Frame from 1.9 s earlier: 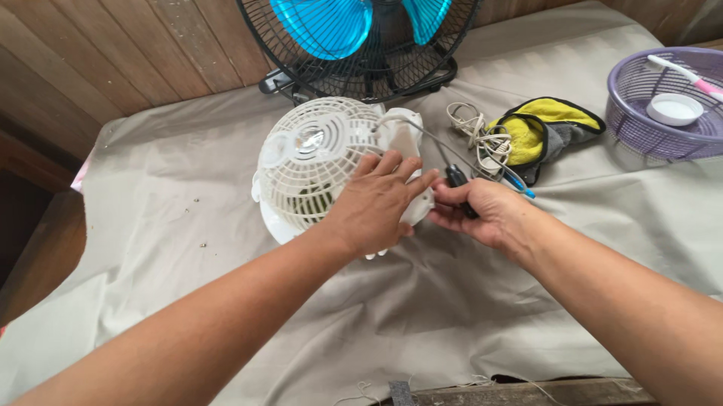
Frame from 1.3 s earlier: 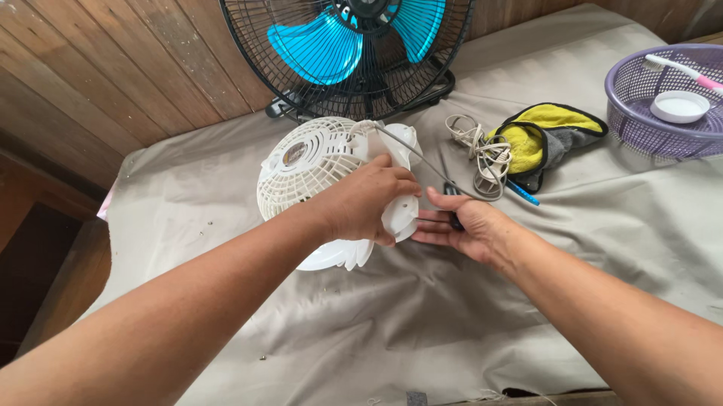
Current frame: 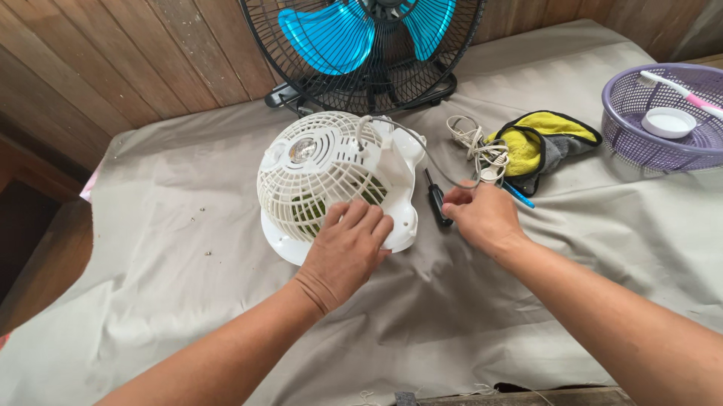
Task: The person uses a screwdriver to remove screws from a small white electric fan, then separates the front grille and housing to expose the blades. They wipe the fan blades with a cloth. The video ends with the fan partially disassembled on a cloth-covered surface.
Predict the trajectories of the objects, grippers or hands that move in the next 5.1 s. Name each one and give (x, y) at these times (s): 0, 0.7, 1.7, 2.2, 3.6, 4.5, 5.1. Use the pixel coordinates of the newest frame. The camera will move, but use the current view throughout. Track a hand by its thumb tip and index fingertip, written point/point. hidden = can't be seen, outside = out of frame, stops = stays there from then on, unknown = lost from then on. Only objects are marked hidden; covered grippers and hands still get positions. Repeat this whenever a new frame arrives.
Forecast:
white fan housing with blades: (333, 186) (334, 194) (316, 187) (299, 210) (279, 237) (254, 208) (235, 209)
white and green front grille: (316, 212) (311, 218) (313, 224) (306, 228) (361, 157) (376, 151) (385, 152)
left hand: (386, 254)/(383, 229) (381, 278)/(378, 243) (241, 229)/(254, 206) (207, 210)/(247, 210) (174, 219)/(201, 215) (154, 157)/(189, 168) (143, 163)/(173, 166)
right hand: (445, 209)/(449, 205) (416, 227)/(414, 230) (389, 234)/(398, 219) (378, 225)/(379, 209) (375, 215)/(392, 194) (385, 241)/(391, 197) (369, 240)/(387, 198)

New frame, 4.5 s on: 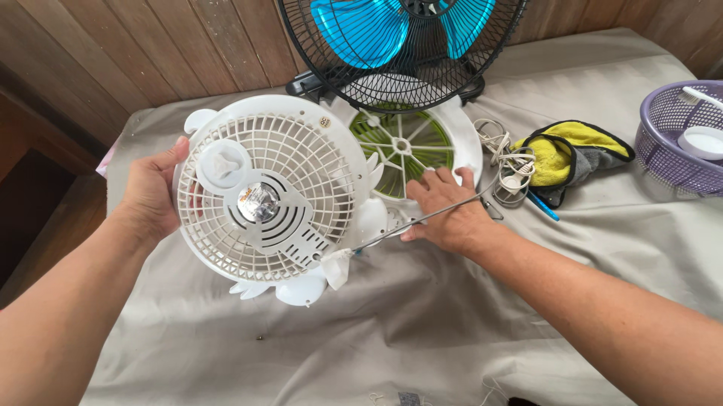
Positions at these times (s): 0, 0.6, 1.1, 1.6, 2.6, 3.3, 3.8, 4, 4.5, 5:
white fan housing with blades: (273, 194) (253, 193) (270, 214) (272, 212) (261, 210) (268, 205) (269, 207) (265, 206) (261, 201) (260, 200)
black-handled screwdriver: (493, 210) (493, 210) (493, 210) (506, 207) (531, 202) (545, 200) (585, 177) (574, 164) (405, 193) (367, 200)
left hand: (179, 134)/(212, 148) (165, 139)/(195, 145) (202, 177)/(222, 182) (218, 175)/(202, 157) (313, 248)/(315, 196) (316, 250)/(314, 205) (316, 247)/(316, 206) (310, 249)/(318, 211) (314, 258)/(330, 232) (317, 255)/(330, 232)
right hand: (403, 239)/(414, 194) (388, 236)/(409, 196) (388, 238)/(407, 200) (435, 230)/(428, 215) (520, 188)/(534, 201) (553, 236)/(563, 200) (581, 210)/(601, 176) (565, 191)/(611, 178) (390, 200)/(408, 189) (363, 195)/(376, 192)

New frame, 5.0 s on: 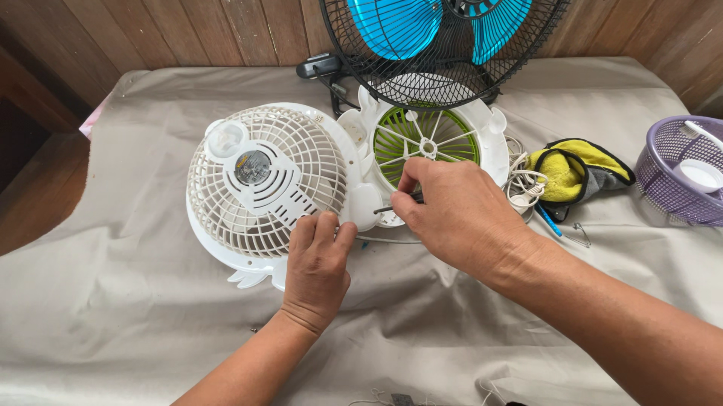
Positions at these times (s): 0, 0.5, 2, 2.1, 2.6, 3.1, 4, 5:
black-handled screwdriver: (404, 203) (394, 201) hidden hidden hidden (355, 199) (370, 174) (370, 190)
right hand: (396, 197)/(407, 195) (395, 185)/(407, 189) (359, 201)/(347, 171) (368, 213)/(345, 186) (352, 200)/(376, 175) (364, 213)/(343, 185) (358, 179)/(366, 156) (360, 197)/(336, 168)

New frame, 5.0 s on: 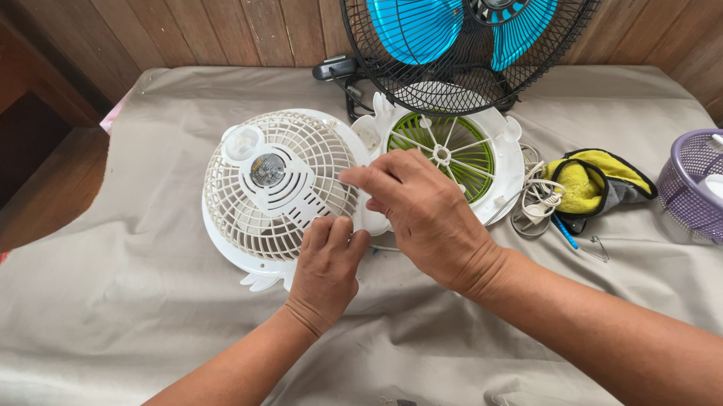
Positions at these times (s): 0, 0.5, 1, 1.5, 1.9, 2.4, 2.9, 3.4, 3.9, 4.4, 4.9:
white fan housing with blades: (285, 192) (286, 194) (285, 196) (282, 195) (281, 196) (278, 198) (286, 200) (297, 182) (325, 188) (334, 191) (314, 165)
black-handled screwdriver: (382, 197) (381, 203) (380, 214) hidden hidden hidden (411, 194) (529, 214) (531, 226) (534, 239) (534, 239)
left hand: (345, 257)/(361, 242) (346, 256)/(362, 240) (349, 258)/(368, 231) (345, 259)/(360, 243) (343, 259)/(361, 240) (342, 260)/(356, 247) (339, 260)/(356, 245) (349, 221)/(346, 199) (363, 229)/(361, 213) (296, 197)/(297, 142) (248, 345)/(255, 331)
right hand: (374, 204)/(351, 175) (399, 216)/(398, 202) (365, 232)/(372, 200) (361, 208)/(374, 188) (364, 215)/(349, 168) (381, 228)/(352, 193) (421, 199)/(406, 185) (527, 219)/(544, 195) (456, 183)/(443, 188) (419, 174)/(404, 179) (387, 137)/(377, 140)

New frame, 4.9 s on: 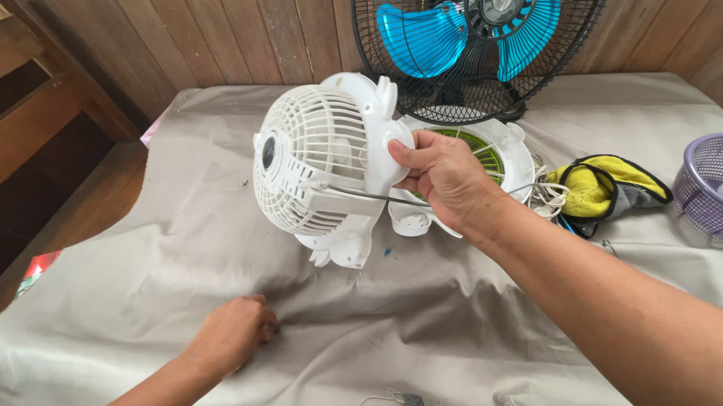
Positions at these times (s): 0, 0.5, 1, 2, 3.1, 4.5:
white fan housing with blades: (328, 167) (332, 146) (275, 171) (278, 180) (293, 133) (622, 159)
white and green front grille: (480, 164) (480, 164) (480, 164) (480, 164) (480, 164) (453, 163)
bundled white power cord: (547, 195) (547, 195) (547, 195) (547, 195) (555, 209) (575, 203)
left hand: (266, 338)/(272, 325) (274, 325)/(271, 326) (278, 331)/(274, 331) (206, 210)/(229, 218) (174, 163)/(183, 140) (392, 241)/(402, 226)
right hand: (394, 140)/(385, 144) (389, 130)/(390, 135) (323, 195)/(316, 170) (399, 213)/(393, 208) (568, 225)/(565, 209) (698, 205)/(701, 198)

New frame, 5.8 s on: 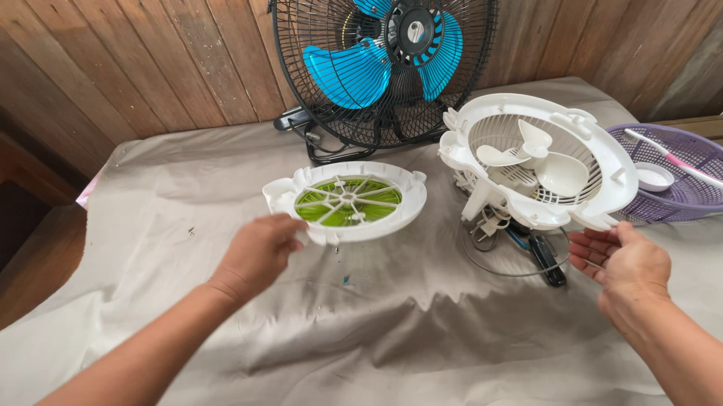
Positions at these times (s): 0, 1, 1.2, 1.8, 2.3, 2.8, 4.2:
white fan housing with blades: (537, 161) (553, 159) (550, 163) (561, 77) (537, 124) stops
white and green front grille: (347, 200) (331, 207) (333, 205) (333, 210) (335, 210) (335, 203) (429, 185)
yellow and gray cloth: (530, 195) (530, 195) (530, 195) (530, 195) (530, 195) (551, 137) hidden
left hand: (297, 243)/(305, 230) (266, 250)/(276, 238) (267, 249)/(278, 237) (284, 265)/(305, 256) (301, 282)/(322, 264) (321, 254)/(329, 233) (316, 267)/(312, 259)
right hand: (626, 222)/(593, 232) (631, 192)/(611, 194) (639, 181)/(619, 188) (610, 89)/(587, 105) (556, 190)/(561, 190) (573, 109)/(591, 99) (473, 207)/(464, 208)

